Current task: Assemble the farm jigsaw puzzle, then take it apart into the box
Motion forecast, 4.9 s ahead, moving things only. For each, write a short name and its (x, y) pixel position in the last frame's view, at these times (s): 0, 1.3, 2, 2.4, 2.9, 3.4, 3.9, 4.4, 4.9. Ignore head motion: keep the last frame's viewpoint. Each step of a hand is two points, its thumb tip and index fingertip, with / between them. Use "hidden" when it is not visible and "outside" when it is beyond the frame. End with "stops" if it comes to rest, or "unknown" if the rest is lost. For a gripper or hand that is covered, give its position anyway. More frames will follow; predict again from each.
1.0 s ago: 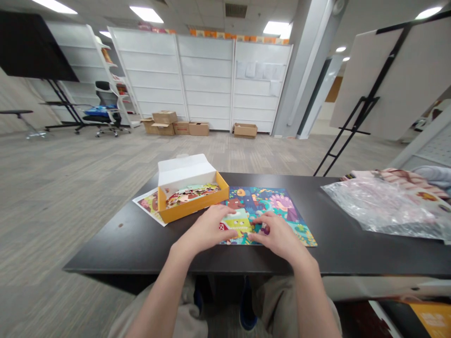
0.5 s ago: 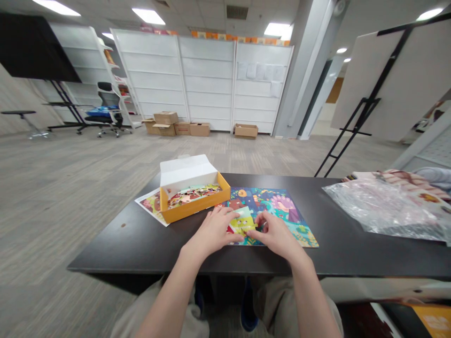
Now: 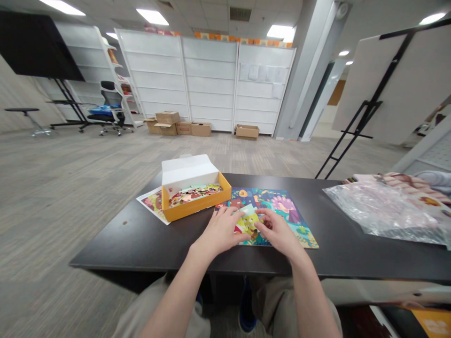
yellow-green farm puzzle pieces: (247, 221) (249, 222) (249, 224) (251, 226) (252, 221) (243, 220) (243, 219) (250, 213) (191, 183)
left hand: (249, 237)/(246, 215) (249, 240)/(242, 227) (246, 238)/(243, 226) (248, 240)/(244, 227) (242, 230)/(241, 219) (240, 219)/(238, 210) (235, 228)/(228, 218) (247, 218)/(246, 209) (191, 185)/(189, 178)
right hand: (256, 223)/(254, 215) (256, 225)/(254, 217) (256, 225)/(256, 218) (257, 227)/(261, 224) (263, 218)/(266, 217) (252, 220)/(254, 214) (255, 221)/(260, 220) (257, 214)/(259, 214) (258, 213)/(259, 210)

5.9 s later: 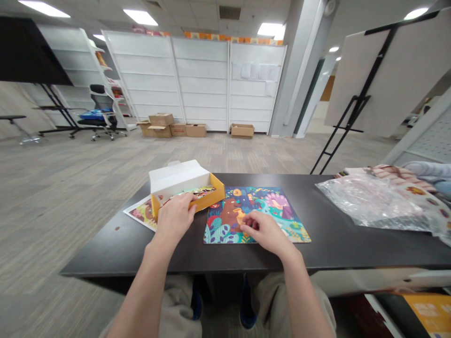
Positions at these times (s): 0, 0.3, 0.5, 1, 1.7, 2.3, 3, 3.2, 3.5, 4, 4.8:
yellow puzzle box with white lid: (187, 193) (177, 192) (173, 192) (175, 195) stops
colorful jungle puzzle board: (254, 211) (254, 211) (254, 211) (252, 218) (265, 222) (269, 219) (269, 219) (269, 219) (267, 218) (264, 214) (269, 211)
clear plastic bag: (349, 195) (349, 195) (349, 195) (355, 195) (258, 184) (249, 197) (248, 192) (243, 194) stops
left hand: (192, 205)/(195, 202) (187, 202)/(189, 198) (187, 202)/(188, 197) (228, 220)/(223, 208) (237, 218)/(234, 213) (225, 204)/(223, 192) (255, 218)/(249, 213) (250, 220)/(240, 211) (252, 248)/(251, 218) (248, 242)/(245, 219) (243, 234)/(243, 222)
right hand: (242, 226)/(244, 228) (275, 210)/(273, 213) (332, 213)/(332, 213) (354, 212)/(355, 202) (244, 194)/(242, 193) (275, 199)/(271, 197) (268, 219)/(265, 221) (290, 221)/(290, 218) (280, 245)/(274, 222) (271, 240)/(265, 220) (249, 240)/(247, 229)

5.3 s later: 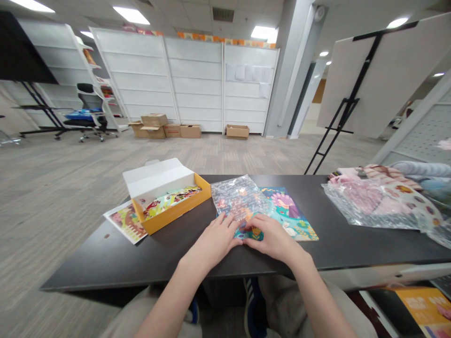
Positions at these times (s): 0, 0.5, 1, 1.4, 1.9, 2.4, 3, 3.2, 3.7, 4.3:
teal and brown puzzle piece: (242, 234) (241, 230) (237, 227) (239, 229) (242, 215) hidden hidden hidden hidden hidden
left hand: (242, 242)/(241, 225) (241, 238)/(243, 225) (236, 236)/(238, 224) (237, 250)/(237, 223) (241, 241)/(238, 210) (229, 241)/(232, 209) (228, 238)/(232, 217) (226, 236)/(231, 221) (223, 230)/(230, 217) (216, 223)/(227, 212)
right hand: (246, 240)/(246, 233) (248, 235)/(246, 228) (244, 231)/(240, 234) (246, 231)/(244, 233) (250, 222)/(249, 216) (243, 234)/(240, 234) (233, 242)/(234, 240) (230, 244)/(232, 240) (229, 241)/(232, 239) (229, 240)/(230, 240)

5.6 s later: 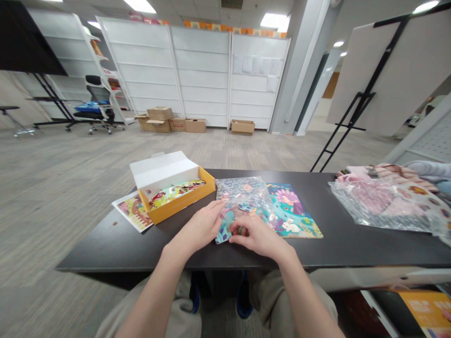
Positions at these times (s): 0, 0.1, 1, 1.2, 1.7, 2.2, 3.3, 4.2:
teal leaf-patterned puzzle piece: (224, 232) (223, 236) (242, 214) (242, 214) (242, 215) (242, 215) (238, 220) hidden
left hand: (219, 215)/(229, 204) (218, 214)/(229, 203) (225, 213)/(232, 203) (225, 214)/(233, 203) (227, 217)/(234, 205) (231, 219)/(235, 206) (231, 229)/(236, 208) (228, 213)/(233, 206)
right hand: (231, 240)/(230, 238) (231, 243)/(231, 240) (250, 222)/(250, 220) (249, 221)/(249, 220) (249, 222)/(248, 220) (249, 223)/(248, 221) (249, 226)/(244, 221) (258, 214)/(257, 217)

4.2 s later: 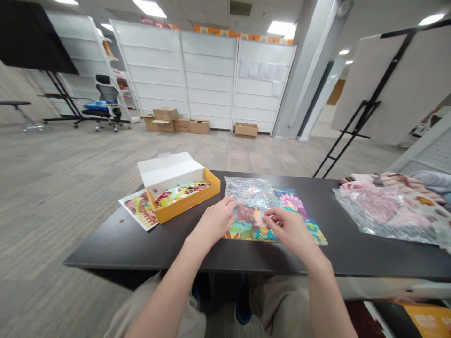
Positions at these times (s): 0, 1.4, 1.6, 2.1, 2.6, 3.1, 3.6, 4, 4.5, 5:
left hand: (233, 215)/(238, 208) (264, 240)/(263, 229) (263, 240)/(264, 226) (263, 238)/(262, 226) (263, 238)/(262, 224) (263, 235)/(262, 224) (261, 242)/(261, 225) (260, 235)/(258, 229) stops
right hand: (263, 218)/(262, 221) (274, 232)/(271, 231) (273, 231)/(271, 231) (272, 231)/(270, 230) (272, 231)/(271, 230) (271, 236)/(267, 229) (267, 237)/(265, 233) (268, 233)/(268, 232) stops

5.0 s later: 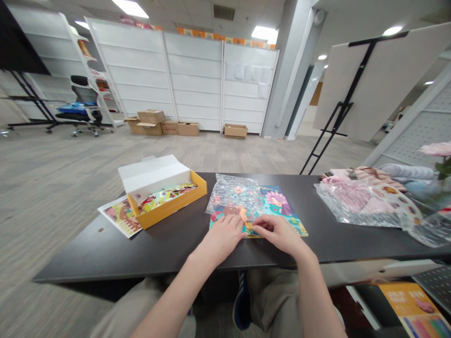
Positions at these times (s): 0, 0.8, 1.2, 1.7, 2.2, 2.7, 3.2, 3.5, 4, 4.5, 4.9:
puzzle piece with orange flower: (249, 226) (248, 228) (249, 225) (249, 219) (247, 215) (244, 204) hidden hidden hidden hidden hidden
left hand: (245, 235)/(243, 225) (245, 233)/(243, 225) (247, 233)/(244, 226) (254, 248)/(249, 230) (225, 216)/(227, 211) (236, 224)/(235, 202) (242, 221)/(242, 207) (260, 235)/(258, 230) (262, 236)/(257, 231) (261, 234)/(260, 227) (258, 231)/(260, 227)
right hand: (253, 228)/(253, 230) (250, 235)/(249, 231) (249, 232)/(247, 230) (254, 219)/(255, 218) (251, 218)/(253, 221) (252, 215)/(250, 202) (270, 218)/(269, 219) (272, 220)/(271, 221) (275, 225)/(275, 228) (276, 225)/(274, 227) (270, 236)/(270, 231)

